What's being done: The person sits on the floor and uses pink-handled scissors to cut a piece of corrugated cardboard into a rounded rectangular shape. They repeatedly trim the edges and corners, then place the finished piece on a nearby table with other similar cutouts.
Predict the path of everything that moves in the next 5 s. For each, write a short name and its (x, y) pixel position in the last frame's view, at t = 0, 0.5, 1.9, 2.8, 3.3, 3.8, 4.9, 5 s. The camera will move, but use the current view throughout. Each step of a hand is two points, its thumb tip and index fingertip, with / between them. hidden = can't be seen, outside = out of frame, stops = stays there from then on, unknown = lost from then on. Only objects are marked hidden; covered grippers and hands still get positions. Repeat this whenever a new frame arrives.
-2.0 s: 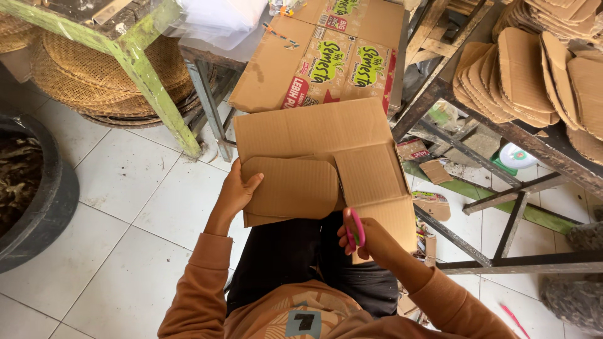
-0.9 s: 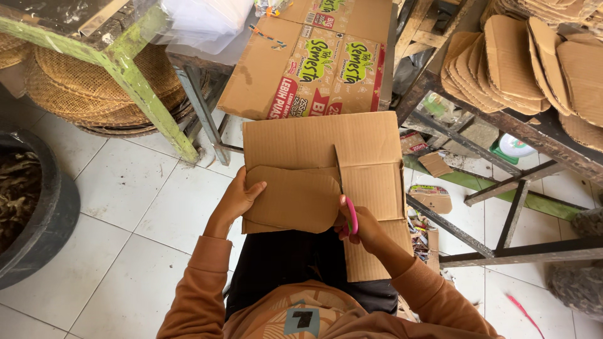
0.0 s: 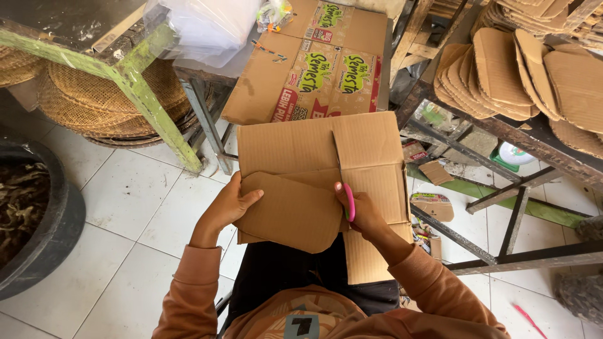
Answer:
pink-handled scissors: (346, 191) (348, 181) (353, 183) (341, 162) (389, 221) hidden hidden hidden
rounded cardboard template: (289, 211) (284, 208) (286, 219) (261, 221) (324, 89) (331, 88) (319, 73) (310, 72)
wide corrugated cardboard sheet: (320, 170) (322, 168) (320, 171) (265, 161) (285, 39) (301, 55) (317, 72) (317, 72)
long creased cardboard strip: hidden hidden hidden (375, 210) (398, 256) (411, 303) (411, 291) (434, 286)
left hand: (263, 191)/(255, 171) (257, 185)/(250, 165) (263, 173)/(265, 175) (221, 176)/(229, 173) (281, 76)/(276, 80) (314, 92)/(303, 89) (309, 87)/(295, 86) (319, 84)/(291, 85)
right hand: (340, 183)/(339, 211) (344, 171)/(327, 197) (345, 175)/(345, 205) (337, 160)/(328, 178) (397, 205)/(400, 215) (396, 250)/(399, 255) (416, 274)/(420, 270) (431, 275)/(435, 270)

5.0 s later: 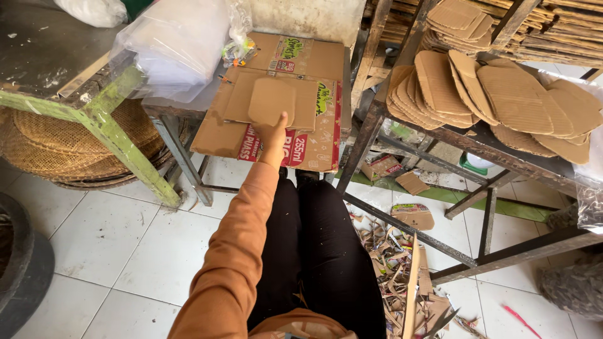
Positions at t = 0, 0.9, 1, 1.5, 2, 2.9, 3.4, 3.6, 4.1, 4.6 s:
pink-handled scissors: hidden (382, 251) (380, 256) (367, 263) (368, 260) (342, 252) (367, 229) (368, 219) (365, 246) (369, 229)
rounded cardboard template: (273, 102) (266, 101) (266, 101) (270, 103) (289, 142) (306, 251) (323, 226) (323, 217) (306, 190) (299, 192)
long creased cardboard strip: (412, 287) (301, 203) (309, 215) (310, 227) (310, 227) (318, 213) (328, 193) (326, 184) (302, 162) (296, 163)
left hand: (285, 111)/(260, 115) (267, 205)/(261, 193) (282, 217)/(275, 206) (271, 116)/(240, 113) (265, 177)/(264, 182) (285, 263)/(275, 248) (305, 237)/(303, 227) (306, 230)/(302, 220) (291, 202)/(288, 196) (287, 206)/(288, 198)
right hand: (405, 276)/(409, 271) (375, 257)/(366, 250) (370, 264)/(364, 260) (345, 271)/(358, 270) (349, 269)/(354, 268) (324, 270)/(349, 262) (344, 240)/(359, 239) (345, 229)/(357, 226) (360, 255)/(347, 251) (348, 241)/(357, 244)

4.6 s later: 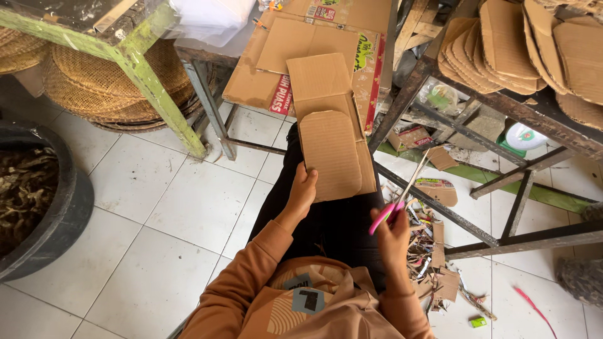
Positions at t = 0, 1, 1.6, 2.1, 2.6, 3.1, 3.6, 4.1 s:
pink-handled scissors: (399, 201) (401, 206) (368, 246) (366, 239) (363, 241) (367, 234) (370, 231) (366, 235)
rounded cardboard template: (330, 155) (328, 161) (330, 164) (329, 164) (328, 164) (335, 169) (340, 174) (339, 174)
long creased cardboard strip: (329, 124) (326, 126) (334, 130) (334, 130) (333, 129) (342, 131) (351, 129) (352, 122)
left hand: (315, 169)/(316, 161) (310, 154)/(307, 156) (312, 154)/(306, 151) (311, 155)/(304, 153) (310, 154)/(303, 153) (316, 159)/(309, 154) (320, 164)/(311, 154) (319, 164)/(311, 152)
right hand: (375, 211)/(384, 215) (395, 213)/(380, 214) (370, 248)/(356, 259) (366, 243)/(355, 252) (359, 243)/(353, 257) (358, 234)/(353, 247) (363, 230)/(352, 232) (357, 235)/(350, 242)

